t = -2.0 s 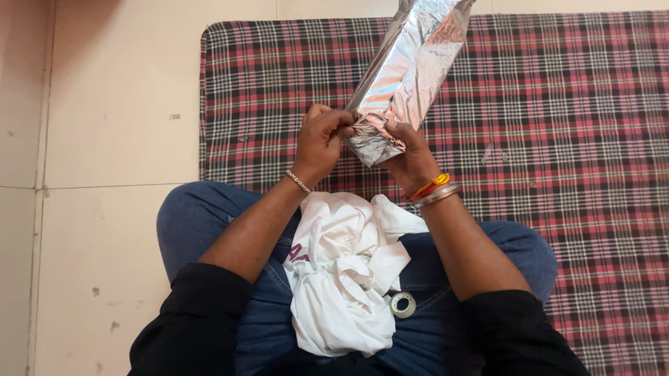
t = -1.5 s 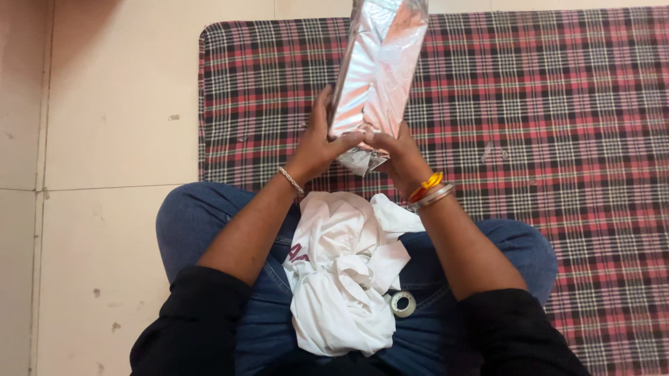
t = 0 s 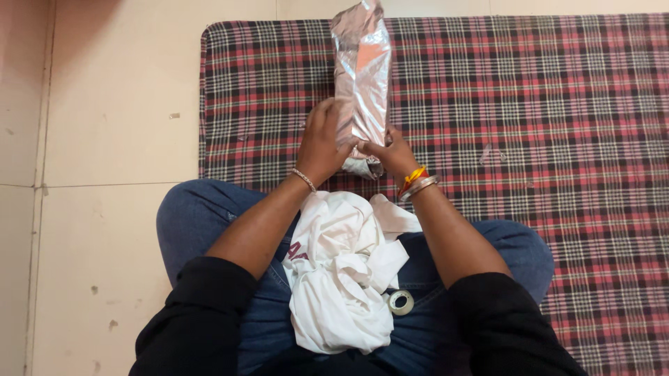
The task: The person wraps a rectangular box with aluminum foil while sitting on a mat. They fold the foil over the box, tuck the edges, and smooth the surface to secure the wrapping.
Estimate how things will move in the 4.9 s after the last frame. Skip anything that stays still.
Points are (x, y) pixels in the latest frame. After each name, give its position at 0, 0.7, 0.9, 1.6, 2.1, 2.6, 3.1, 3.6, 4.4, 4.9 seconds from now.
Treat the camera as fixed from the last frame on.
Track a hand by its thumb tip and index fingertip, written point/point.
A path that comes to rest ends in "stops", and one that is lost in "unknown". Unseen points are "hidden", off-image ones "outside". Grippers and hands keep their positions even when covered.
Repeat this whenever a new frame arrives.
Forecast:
left hand: (354, 141)/(340, 106) (348, 153)/(360, 138) (346, 157)/(357, 140) (348, 159)/(359, 135) (349, 159)/(359, 135) stops
right hand: (361, 145)/(371, 128) (364, 135)/(388, 112) (362, 143)/(365, 137) (379, 138)/(379, 131) (372, 136)/(376, 136) (370, 136)/(380, 134) (379, 134)/(384, 130) (388, 124)/(383, 118) (388, 132)/(388, 124) (367, 140)/(361, 131)

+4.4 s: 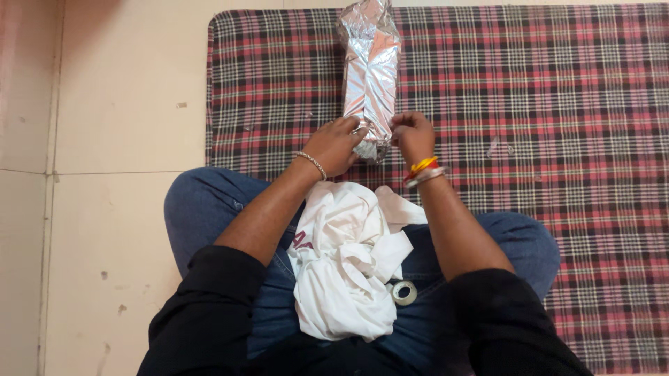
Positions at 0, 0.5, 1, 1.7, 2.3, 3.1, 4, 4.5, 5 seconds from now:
left hand: (353, 154)/(367, 128) (358, 154)/(367, 127) (274, 157)/(292, 137) (360, 163)/(363, 144) (353, 148)/(361, 137) (347, 144)/(346, 140) (366, 151)/(371, 125) (378, 126)/(368, 121) (375, 123)/(369, 120)
right hand: (395, 125)/(395, 117) (373, 133)/(367, 123) (370, 132)/(364, 122) (378, 135)/(363, 126) (306, 244)/(281, 230) (293, 234)/(296, 236) (380, 121)/(383, 114) (382, 120)/(387, 112) (379, 117)/(387, 109)

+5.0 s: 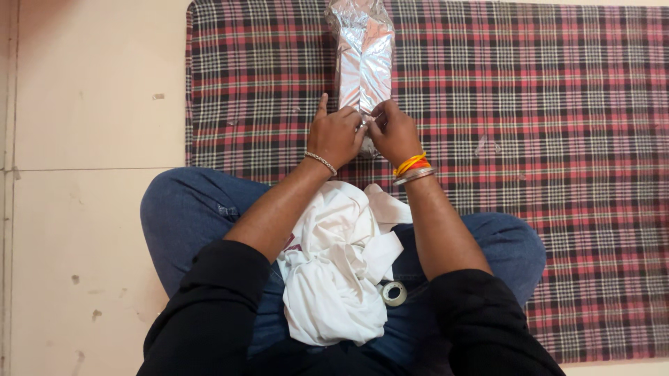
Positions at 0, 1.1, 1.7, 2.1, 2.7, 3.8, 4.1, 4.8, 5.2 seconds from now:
left hand: (365, 126)/(358, 123) (363, 131)/(364, 127) (364, 141)/(363, 130) (357, 140)/(370, 120) (353, 142)/(368, 123) (358, 140)/(369, 126) (356, 139)/(368, 121) (348, 140)/(367, 118) (357, 134)/(366, 114)
right hand: (369, 119)/(377, 112) (376, 122)/(388, 110) (378, 123)/(385, 113) (378, 125)/(377, 119) (375, 124)/(373, 117) (378, 120)/(389, 106) (379, 120)/(390, 108) (375, 122)/(390, 107) (386, 116)/(394, 102)

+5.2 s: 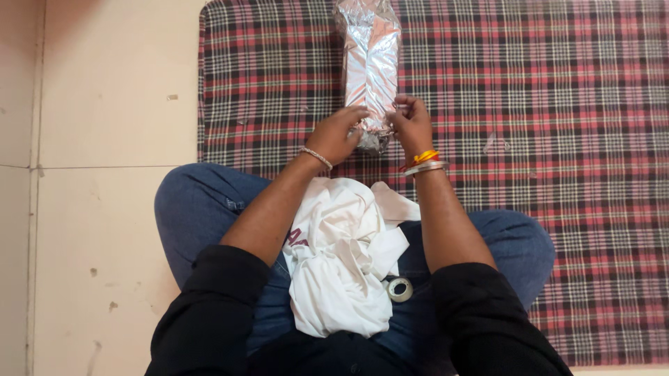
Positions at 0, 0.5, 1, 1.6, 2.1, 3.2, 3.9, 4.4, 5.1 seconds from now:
strip of clear tape: hidden hidden hidden hidden hidden hidden (207, 292) (272, 217) (357, 129)
left hand: (359, 132)/(368, 112) (355, 127)/(343, 101) (358, 128)/(334, 90) (242, 211)/(226, 184) (232, 223)/(237, 213) (239, 284)/(208, 263) (196, 301)/(194, 288) (262, 226)/(261, 213) (350, 137)/(348, 127)
right hand: (388, 116)/(396, 101) (399, 104)/(406, 98) (402, 101)/(409, 98) (431, 83)/(435, 76) (420, 110)/(420, 104) (402, 115)/(405, 107) (400, 115)/(402, 111) (382, 123)/(381, 118) (373, 125)/(374, 114)

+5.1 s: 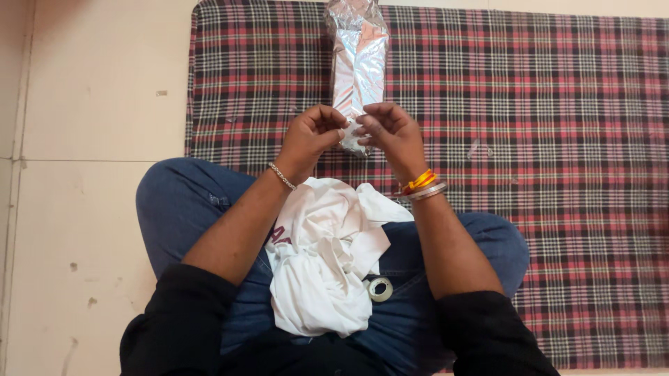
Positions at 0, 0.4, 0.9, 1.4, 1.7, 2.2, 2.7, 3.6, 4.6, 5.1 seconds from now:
foil-wrapped box: (358, 73) (358, 73) (358, 73) (358, 73) (358, 73) (361, 73) (355, 98) (356, 111) (353, 115) (377, 124)
left hand: (343, 133)/(341, 122) (342, 129)/(343, 120) (344, 129)/(344, 120) (343, 129)/(342, 123) (340, 130)/(336, 119) (353, 135)/(341, 110) (343, 114)/(331, 129) (336, 130)/(351, 100) (326, 119)/(335, 101) (344, 140)/(342, 105)
right hand: (367, 121)/(367, 110) (363, 126)/(366, 114) (361, 126)/(362, 114) (366, 126)/(362, 120) (364, 130)/(368, 120) (387, 127)/(398, 105) (382, 134)/(375, 126) (380, 124)/(376, 107) (380, 125)/(380, 107) (389, 110)/(392, 97)

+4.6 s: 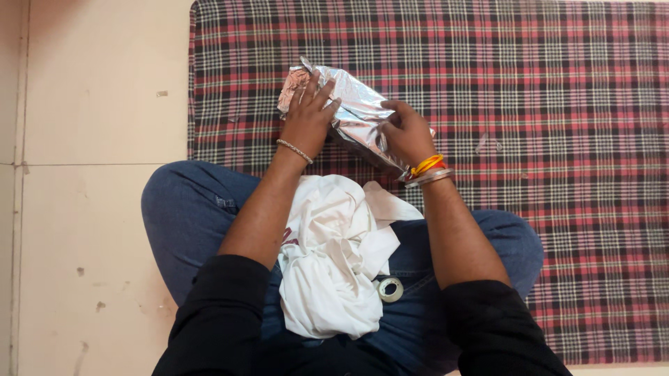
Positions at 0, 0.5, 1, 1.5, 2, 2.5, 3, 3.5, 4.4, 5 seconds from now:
foil-wrapped box: (356, 115) (381, 124) (397, 130) (397, 128) (401, 129) (398, 129) (400, 128) (399, 129) (396, 131) (377, 131)
left hand: (329, 120)/(338, 102) (348, 140)/(345, 106) (359, 128)/(353, 114) (352, 124)/(347, 124) (353, 122)/(349, 121) (354, 124)/(349, 123) (355, 123)/(351, 121) (355, 120)/(359, 115) (352, 123)/(350, 116) (314, 105)/(296, 112)
right hand: (384, 125)/(384, 106) (393, 109)/(396, 96) (372, 123)/(380, 110) (370, 123)/(380, 110) (374, 122)/(385, 114) (376, 124)/(390, 123) (376, 121)/(388, 122) (377, 126)/(373, 121) (392, 132)/(381, 123) (426, 130)/(451, 113)

